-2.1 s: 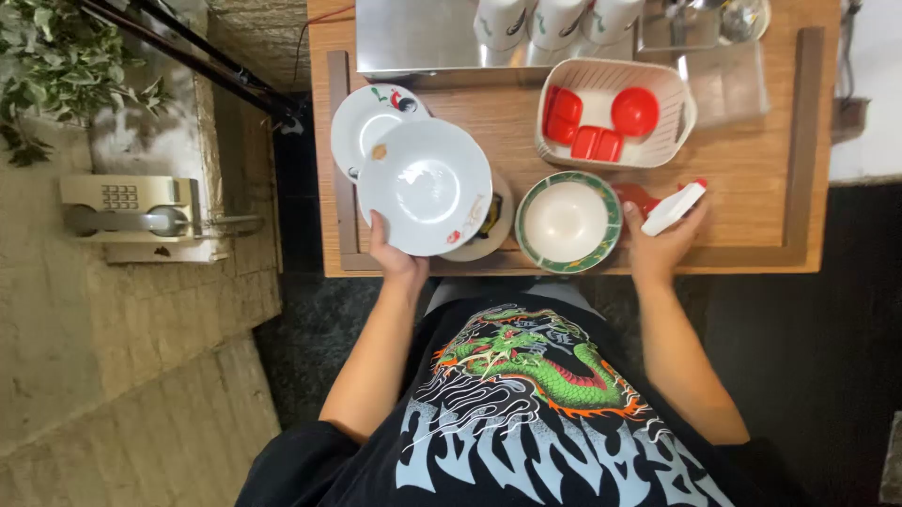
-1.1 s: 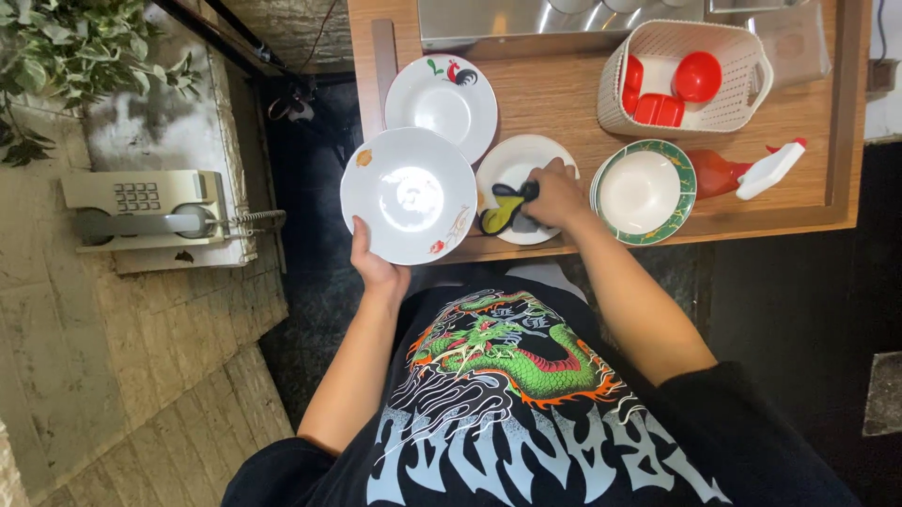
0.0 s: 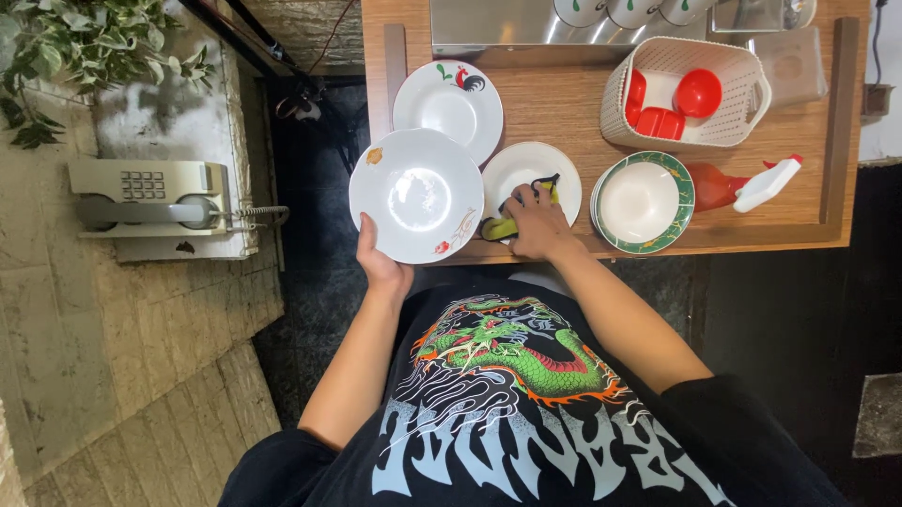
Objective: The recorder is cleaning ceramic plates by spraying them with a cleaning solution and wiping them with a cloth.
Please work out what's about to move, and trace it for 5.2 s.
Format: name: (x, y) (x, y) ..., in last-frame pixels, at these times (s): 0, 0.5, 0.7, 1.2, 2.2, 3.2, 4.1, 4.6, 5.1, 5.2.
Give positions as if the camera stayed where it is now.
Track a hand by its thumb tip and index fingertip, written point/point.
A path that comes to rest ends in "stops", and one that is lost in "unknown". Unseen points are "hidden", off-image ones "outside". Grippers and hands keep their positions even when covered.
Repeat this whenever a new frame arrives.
white deep ceramic plate with orange and red prints: (416, 196) (416, 194) (418, 194) (436, 190) (495, 202) (467, 188) (493, 196) (480, 187) (490, 177) (506, 184)
gray and yellow cloth: (516, 214) (525, 210) (525, 216) (562, 176) (474, 175) (445, 215) (503, 137) (501, 206) (471, 214) (470, 158)
left hand: (362, 213)/(383, 193) (362, 212)/(383, 193) (364, 211)/(386, 191) (377, 201)/(403, 182) (430, 204)/(450, 181) (398, 199)/(414, 172) (434, 207)/(446, 179) (413, 203)/(431, 177) (424, 202)/(430, 176) (438, 208)/(445, 178)
right hand: (513, 246)/(506, 212) (544, 196)/(532, 165) (531, 211)/(519, 190) (547, 185)/(567, 156) (471, 215)/(455, 181) (448, 246)/(427, 205) (482, 162)/(491, 124) (519, 234)/(495, 209) (489, 247)/(467, 218) (470, 209)/(450, 175)

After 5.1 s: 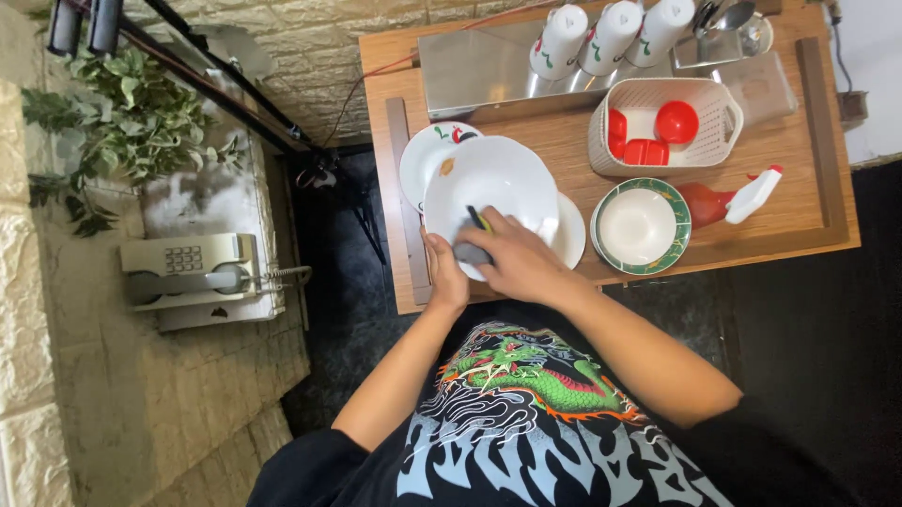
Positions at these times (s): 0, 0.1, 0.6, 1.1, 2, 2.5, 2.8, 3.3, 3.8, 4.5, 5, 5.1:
white deep ceramic plate with orange and red prints: (490, 206) (505, 210) (517, 218) (490, 212) (487, 214) (479, 198) (482, 208) (473, 192) (469, 196) (445, 190) (512, 220) (499, 213)
gray and yellow cloth: (475, 239) (468, 189) (480, 166) (485, 166) (460, 254) (467, 235) (511, 164) (507, 189) (498, 194) (546, 158) (451, 211) (455, 235)
left hand: (432, 232)/(436, 211) (445, 236)/(450, 210) (450, 242)/(457, 216) (433, 242)/(429, 220) (417, 242)/(432, 213) (417, 232)/(430, 208) (423, 239)/(432, 212) (419, 228)/(416, 204) (406, 233)/(419, 209) (383, 229)/(387, 202) (430, 244)/(437, 209) (422, 243)/(432, 212)
right hand: (495, 268)/(472, 243) (473, 234)/(452, 205) (486, 213)/(459, 179) (485, 209)/(463, 174) (479, 286)/(448, 269) (494, 264)/(466, 239) (517, 192)/(501, 162) (510, 213)/(498, 190) (500, 224)/(494, 192) (545, 194)/(533, 153) (445, 242)/(434, 207) (451, 261)/(436, 234)

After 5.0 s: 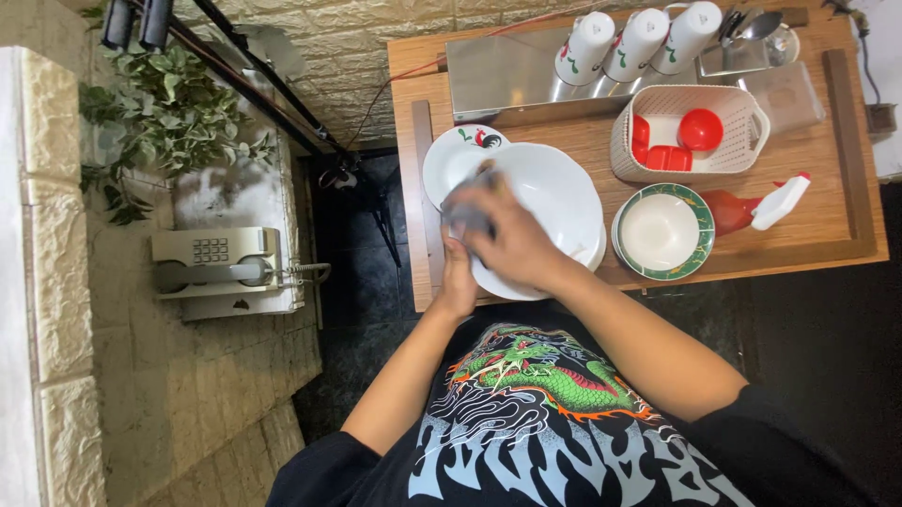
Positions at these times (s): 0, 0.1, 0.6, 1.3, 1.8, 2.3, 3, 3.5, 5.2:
white deep ceramic plate with orange and red prints: (530, 220) (517, 212) (519, 222) (473, 221) (492, 246) (525, 237) (617, 269) (576, 275) (618, 296)
gray and yellow cloth: (471, 207) (474, 230) (497, 165) (538, 232) (553, 193) (589, 168) (644, 189) (662, 297) (678, 317)
left hand: (448, 240)/(455, 207) (439, 239)/(449, 210) (450, 231)/(464, 211) (450, 195)/(465, 187) (518, 191)/(537, 184) (567, 233)/(560, 189) (653, 251)/(632, 208) (599, 234)/(641, 209) (616, 280)/(613, 251)
right hand: (464, 238)/(454, 202) (469, 256)/(455, 229) (500, 197)/(485, 159) (527, 259)/(522, 222) (535, 190)/(535, 172) (575, 172)/(573, 150) (633, 215)/(627, 183) (645, 317)/(646, 302) (667, 321)/(671, 294)

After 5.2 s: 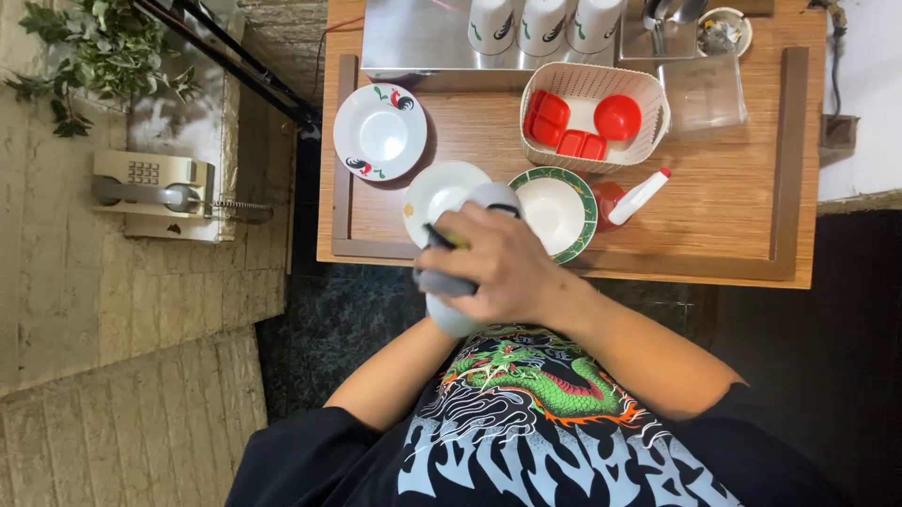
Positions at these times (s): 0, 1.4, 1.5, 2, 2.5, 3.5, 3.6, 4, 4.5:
white deep ceramic plate with orange and red prints: (469, 262) (420, 260) (407, 258) (368, 220) (328, 193) (265, 160) (254, 145) (327, 187) (268, 152)
gray and yellow cloth: (444, 266) (488, 206) (468, 234) (425, 243) (417, 178) (358, 178) (342, 182) (295, 91) (340, 168)
left hand: (463, 244)/(475, 218) (469, 250)/(457, 209) (444, 238)/(446, 203) (371, 188)/(405, 165) (370, 178)/(377, 146) (258, 101)/(271, 100) (247, 107)/(256, 88) (278, 121)/(293, 100) (307, 124)/(313, 107)
right hand: (435, 270)/(435, 241) (463, 217)/(472, 191) (454, 240)/(459, 210) (410, 253)/(410, 226) (401, 167)/(412, 156) (347, 158)/(352, 163) (326, 174)/(335, 169) (277, 121)/(275, 93) (326, 181)/(324, 159)

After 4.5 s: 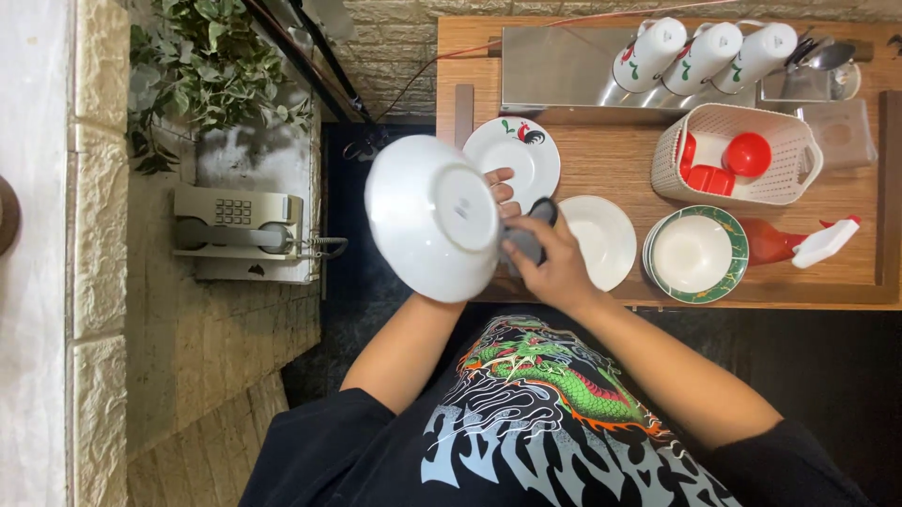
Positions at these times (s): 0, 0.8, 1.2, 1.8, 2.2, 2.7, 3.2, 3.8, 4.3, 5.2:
white deep ceramic plate with orange and red prints: (433, 218) (505, 248) (459, 205) (524, 254) (442, 210) (518, 273) (471, 255) (506, 298) (492, 273) (435, 251)
gray and yellow cloth: (524, 239) (530, 143) (535, 238) (571, 185) (517, 284) (550, 192) (516, 246) (506, 248) (539, 189) (562, 249)
left hand: (485, 190)/(491, 171) (527, 227)/(535, 208) (514, 210)/(524, 193) (504, 202)/(532, 192) (473, 186)/(503, 182) (506, 210)/(520, 201) (475, 230)/(501, 208) (589, 262)/(581, 230) (529, 260)/(534, 230) (463, 206)/(487, 210)
right hand: (503, 252)/(505, 230) (504, 157)/(509, 138) (519, 232)/(518, 219) (555, 172)/(554, 162) (486, 299)/(493, 274) (532, 191)/(534, 178) (485, 262)/(492, 234) (489, 269)/(486, 240) (511, 202)/(517, 187) (539, 269)/(537, 239)

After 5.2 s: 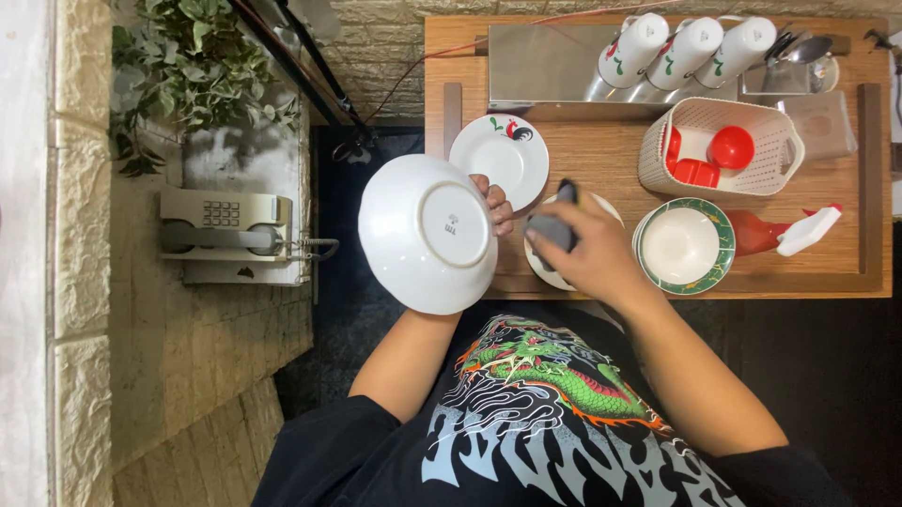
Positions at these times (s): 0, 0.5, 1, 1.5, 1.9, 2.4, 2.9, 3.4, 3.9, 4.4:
white deep ceramic plate with orange and red prints: (427, 234) (474, 251) (523, 260) (571, 288) (580, 293) (669, 348) (642, 336) (595, 307) (628, 354) (653, 285)
gray and yellow cloth: (552, 230) (553, 206) (592, 316) (684, 333) (678, 313) (722, 269) (726, 298) (697, 335) (671, 325) (744, 275)
left hand: (454, 189)/(478, 192) (499, 228)/(530, 224) (554, 205)/(581, 200) (592, 238)/(624, 230) (599, 262)/(608, 240) (666, 280)/(680, 257) (643, 274)/(655, 254) (571, 263)/(561, 257) (622, 261)/(607, 277) (585, 285)/(602, 260)
right hand: (530, 251)/(528, 221) (531, 220)/(534, 194) (583, 322)/(585, 295) (664, 330)/(670, 304) (657, 332)/(679, 310) (703, 277)/(707, 257) (702, 344)/(706, 316) (703, 333)/(666, 308) (679, 321)/(632, 306) (729, 284)/(712, 243)

